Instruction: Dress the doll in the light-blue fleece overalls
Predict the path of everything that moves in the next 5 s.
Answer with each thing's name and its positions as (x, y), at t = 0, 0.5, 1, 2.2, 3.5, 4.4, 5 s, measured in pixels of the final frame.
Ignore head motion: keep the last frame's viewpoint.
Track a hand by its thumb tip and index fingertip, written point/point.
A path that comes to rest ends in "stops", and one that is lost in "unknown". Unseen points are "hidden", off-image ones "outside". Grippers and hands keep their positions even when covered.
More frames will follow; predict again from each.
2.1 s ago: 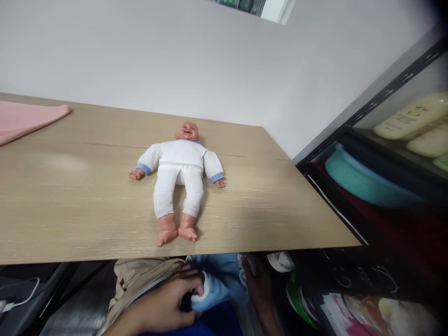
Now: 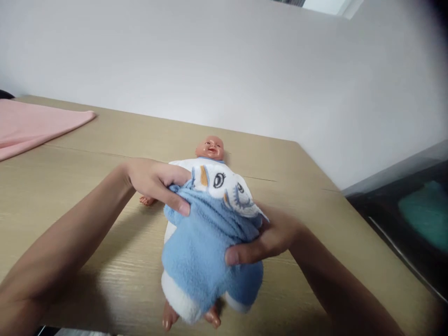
baby doll in white outfit: (199, 173) (199, 173) (199, 173) (199, 173) (198, 188) (206, 187) (206, 187)
light-blue fleece overalls: (212, 238) (230, 203) (229, 207) (186, 292) (188, 256) (202, 251) (214, 253)
left hand: (190, 218)/(177, 209) (224, 178)/(200, 188) (197, 224)/(189, 214) (166, 279)/(160, 271) (168, 254)/(171, 233) (162, 212)/(164, 208) (208, 237)/(212, 222)

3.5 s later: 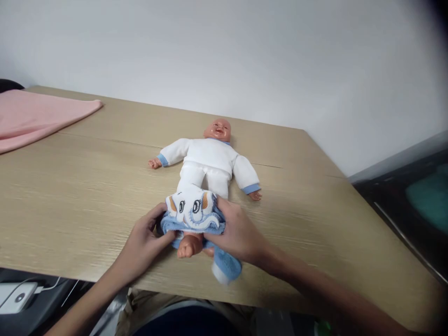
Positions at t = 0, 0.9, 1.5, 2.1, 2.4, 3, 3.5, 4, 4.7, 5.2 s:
light-blue fleece overalls: (197, 229) (211, 224) (221, 224) (223, 238) (226, 234) (227, 221) (226, 216) (225, 212) (227, 215) (223, 216)
left hand: (179, 228)/(181, 210) (173, 190)/(174, 188) (217, 210)/(220, 199) (232, 213)/(238, 218) (208, 245)/(210, 236) (216, 217)/(219, 215) (229, 204)/(223, 213) (241, 206)/(234, 212) (228, 205)/(229, 208) (232, 212)/(234, 211)
right hand: (203, 228)/(204, 215) (236, 215)/(226, 208) (241, 230)/(230, 223) unknown

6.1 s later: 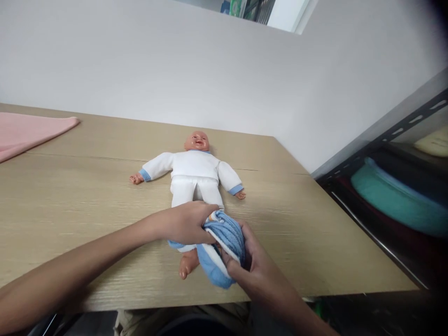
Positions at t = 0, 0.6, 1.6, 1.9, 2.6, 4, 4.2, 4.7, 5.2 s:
light-blue fleece overalls: (216, 243) (219, 246) (222, 244) (221, 238) (215, 228) (207, 220) (207, 217) (204, 216) (198, 201)
left hand: (213, 238)/(215, 228) (206, 247)/(209, 227) (216, 242)/(219, 221) (221, 238)/(222, 216) (214, 223)/(219, 216) (187, 216)/(184, 213) (187, 210)/(187, 207) (185, 194)/(186, 189) (184, 171)/(179, 176)
right hand: (221, 254)/(219, 229) (234, 258)/(234, 239) (232, 244)/(235, 235) (227, 244)/(234, 232) (229, 236)/(232, 225) (233, 190)/(232, 198) (228, 184)/(226, 189) (219, 182)/(221, 185) (215, 168)/(219, 172)

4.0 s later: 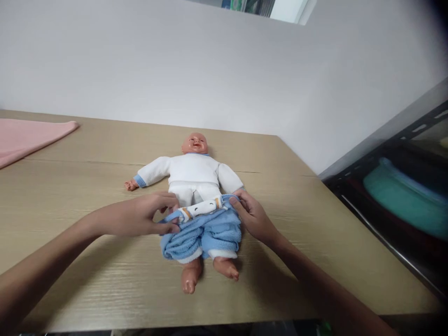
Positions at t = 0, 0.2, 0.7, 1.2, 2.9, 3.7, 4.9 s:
light-blue fleece overalls: (202, 230) (202, 226) (199, 224) (195, 208) (199, 205) (199, 209) (199, 210)
left hand: (180, 226)/(177, 222) (180, 219)/(181, 215) (179, 201)/(181, 195) (179, 176)/(175, 180) (178, 186)/(176, 184) unknown
right hand: (230, 197)/(230, 205) (226, 189)/(224, 194) (216, 187)/(219, 190) (212, 172)/(218, 176) (226, 180)/(218, 189) (228, 187)/(222, 185) (228, 179)/(226, 181)

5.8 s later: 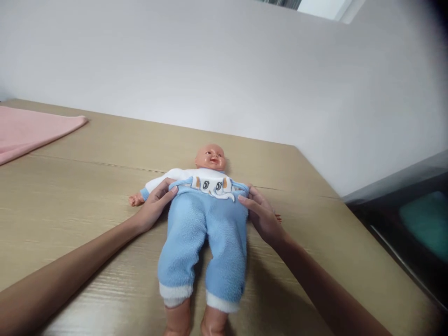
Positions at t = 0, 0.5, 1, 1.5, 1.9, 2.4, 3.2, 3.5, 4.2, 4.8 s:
light-blue fleece overalls: (206, 233) (203, 232) (201, 229) (202, 230) (201, 232) (203, 229) (202, 225) (204, 224) stops
left hand: (179, 186)/(181, 186) (178, 184)/(177, 186) (175, 192)/(176, 193) (174, 200)/(175, 198) (162, 183)/(165, 185) (166, 171)/(168, 177) (178, 162)/(174, 169) (188, 155)/(184, 167) (191, 162)/(191, 169) (184, 183)/(183, 175)
right hand: (236, 194)/(235, 191) (216, 172)/(217, 174) (166, 185)/(160, 183) (184, 174)/(166, 166) (185, 179)/(171, 174) (186, 179)/(195, 184) (198, 174)/(206, 173) (204, 173)/(213, 171) (207, 176)/(215, 173) (222, 165)/(222, 167)

